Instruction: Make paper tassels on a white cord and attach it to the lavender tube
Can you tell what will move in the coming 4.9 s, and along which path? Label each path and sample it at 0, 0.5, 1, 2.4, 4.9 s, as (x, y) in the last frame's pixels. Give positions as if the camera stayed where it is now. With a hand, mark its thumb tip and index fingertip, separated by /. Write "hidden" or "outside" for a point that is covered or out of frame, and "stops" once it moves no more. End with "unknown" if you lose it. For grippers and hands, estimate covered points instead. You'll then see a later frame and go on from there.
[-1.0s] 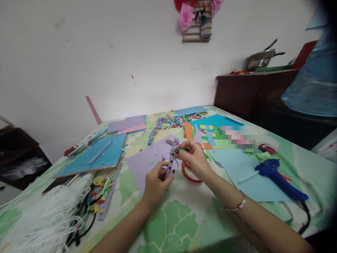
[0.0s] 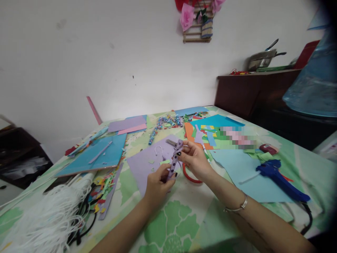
lavender paper tube with dark beads: (174, 160) (174, 160) (168, 157) (169, 170) (130, 161)
left hand: (175, 176)/(173, 172) (173, 174)/(171, 170) (171, 169)/(167, 166) (172, 167)/(174, 167) (149, 163)/(152, 162)
right hand: (177, 153)/(180, 146) (174, 156)/(179, 148) (183, 144)/(182, 142) (183, 141)/(178, 142) (214, 129)/(218, 127)

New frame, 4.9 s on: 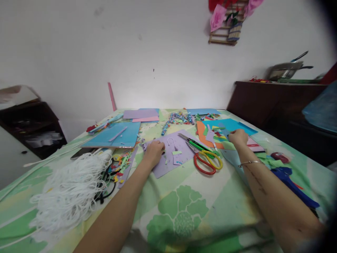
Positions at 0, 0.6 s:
left hand: (162, 151)/(165, 151) (164, 152)/(170, 147)
right hand: (228, 131)/(231, 130) (219, 137)/(218, 130)

